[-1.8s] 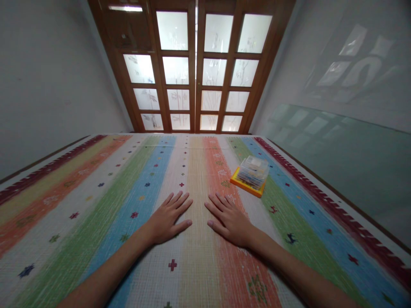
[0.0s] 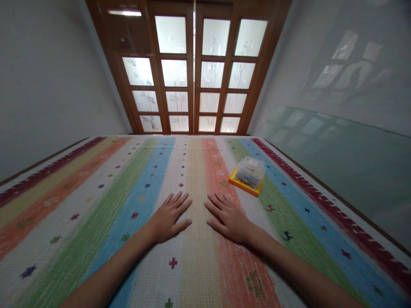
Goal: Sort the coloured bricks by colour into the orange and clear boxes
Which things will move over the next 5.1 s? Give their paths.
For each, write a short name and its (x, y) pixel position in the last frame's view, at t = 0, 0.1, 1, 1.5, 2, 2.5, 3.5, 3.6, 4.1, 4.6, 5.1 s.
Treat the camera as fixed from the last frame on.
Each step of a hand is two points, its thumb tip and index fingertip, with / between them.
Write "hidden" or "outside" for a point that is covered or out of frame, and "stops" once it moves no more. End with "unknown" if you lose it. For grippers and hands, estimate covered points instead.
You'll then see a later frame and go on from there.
small clear plastic box: (251, 164) (251, 164) (252, 165) (206, 206) (190, 214) (189, 212) (162, 187) (154, 184) (145, 181) (151, 183) (152, 185)
bunch of yellow bricks: hidden hidden hidden hidden hidden hidden (168, 193) (158, 189) (145, 186) (146, 187) (148, 192)
left hand: (190, 223)/(194, 201) (190, 223)/(194, 201) (190, 222)/(192, 201) (190, 221)/(191, 197) (194, 223)/(196, 209) (194, 219)/(194, 205) (158, 196)/(160, 176) (150, 192)/(151, 173) (138, 191)/(143, 172) (138, 194)/(150, 177) (136, 195)/(153, 181)
right hand: (208, 222)/(203, 205) (211, 216)/(206, 202) (248, 168)/(247, 161) (209, 208)/(204, 198) (197, 219)/(191, 211) (196, 216)/(191, 212) (207, 203)/(204, 203) (212, 208)/(208, 209) (216, 210)/(214, 215) stops

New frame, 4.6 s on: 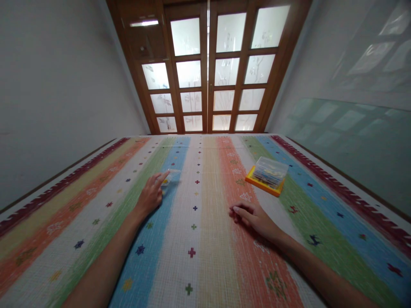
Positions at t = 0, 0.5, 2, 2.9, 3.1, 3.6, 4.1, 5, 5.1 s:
small clear plastic box: (170, 178) (170, 180) (171, 182) (138, 188) (138, 188) (139, 188) (138, 188) (138, 191) (138, 191)
left hand: (158, 188)/(168, 173) (156, 189)/(171, 176) (159, 189)/(173, 178) (140, 192)/(132, 188) (140, 191)/(133, 184) (139, 191)/(137, 196) (140, 191)/(137, 197) (157, 187)/(157, 179) (166, 190)/(168, 180)
right hand: (232, 208)/(230, 214) (231, 209)/(231, 215) (231, 210)/(231, 216) (231, 210)/(231, 216) (230, 211)/(231, 217) (231, 211)/(231, 218) (234, 210)/(232, 215) (268, 178)/(276, 164) (267, 178)/(275, 163)

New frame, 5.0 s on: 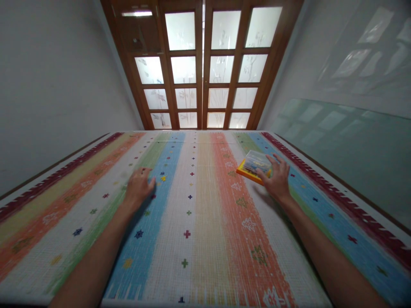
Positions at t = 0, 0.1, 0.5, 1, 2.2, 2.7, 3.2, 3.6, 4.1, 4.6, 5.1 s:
larger clear hinged box: (258, 161) (258, 160) (258, 160) (260, 160) (206, 208) (199, 211) (199, 212) (207, 210) (202, 200) (154, 164) (160, 168)
bunch of cream bricks: hidden hidden hidden hidden hidden hidden hidden (210, 218) (203, 209) (158, 173) (158, 174)
left hand: (154, 178)/(153, 171) (162, 181)/(164, 172) (170, 181)/(174, 173) (168, 180)/(171, 177) (206, 220)/(206, 197) (206, 222)/(205, 205) (207, 225)/(206, 202) (204, 221)/(201, 188) (193, 206)/(195, 183) (153, 175)/(145, 157) (154, 178)/(157, 162)
right hand: (256, 169)/(263, 157) (255, 169)/(263, 156) (255, 169)/(265, 155) (258, 164)/(263, 155) (213, 216)/(206, 203) (211, 219)/(205, 211) (207, 221)/(203, 211) (217, 192)/(213, 197) (222, 182)/(219, 191) (224, 194)/(223, 200) (225, 195)/(223, 201)

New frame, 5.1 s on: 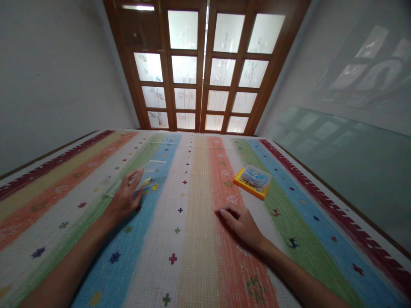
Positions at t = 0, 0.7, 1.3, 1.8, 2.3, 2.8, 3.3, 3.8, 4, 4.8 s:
larger clear hinged box: (149, 175) (154, 178) (154, 179) (154, 181) (142, 168) (143, 171) (140, 174) (137, 173) (132, 175) (122, 181)
left hand: (141, 187)/(144, 169) (139, 190)/(151, 176) (138, 189)/(150, 178) (139, 191)/(153, 182) (144, 176)/(138, 161) (148, 174)/(143, 176) (143, 182)/(139, 174) (143, 180)/(142, 181) (136, 182)/(137, 183) (125, 187)/(127, 188)

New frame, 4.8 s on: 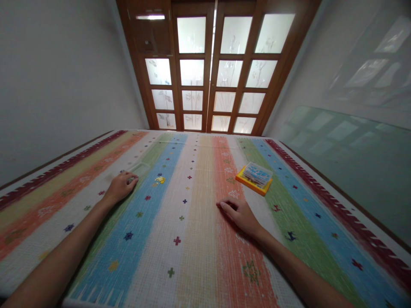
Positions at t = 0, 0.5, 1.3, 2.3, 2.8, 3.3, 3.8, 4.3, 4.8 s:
clear box of blue bricks: (258, 174) (258, 174) (258, 174) (258, 174) (258, 174) (257, 174) (235, 179) (217, 197) (216, 200)
left hand: (137, 179)/(138, 180) (137, 179)/(140, 173) (166, 181)/(168, 181) (145, 191)/(158, 178) (147, 190)/(158, 183) (156, 183)/(159, 178) (159, 187)/(166, 176) (160, 186)/(169, 182) (161, 185)/(166, 176)
right hand: (221, 204)/(218, 208) (221, 204)/(218, 208) (221, 204)/(218, 209) (256, 182)/(252, 180) (257, 183)/(262, 170) (259, 180)/(264, 172) (240, 188)/(242, 178) (223, 205)/(221, 192) (225, 210)/(220, 195)

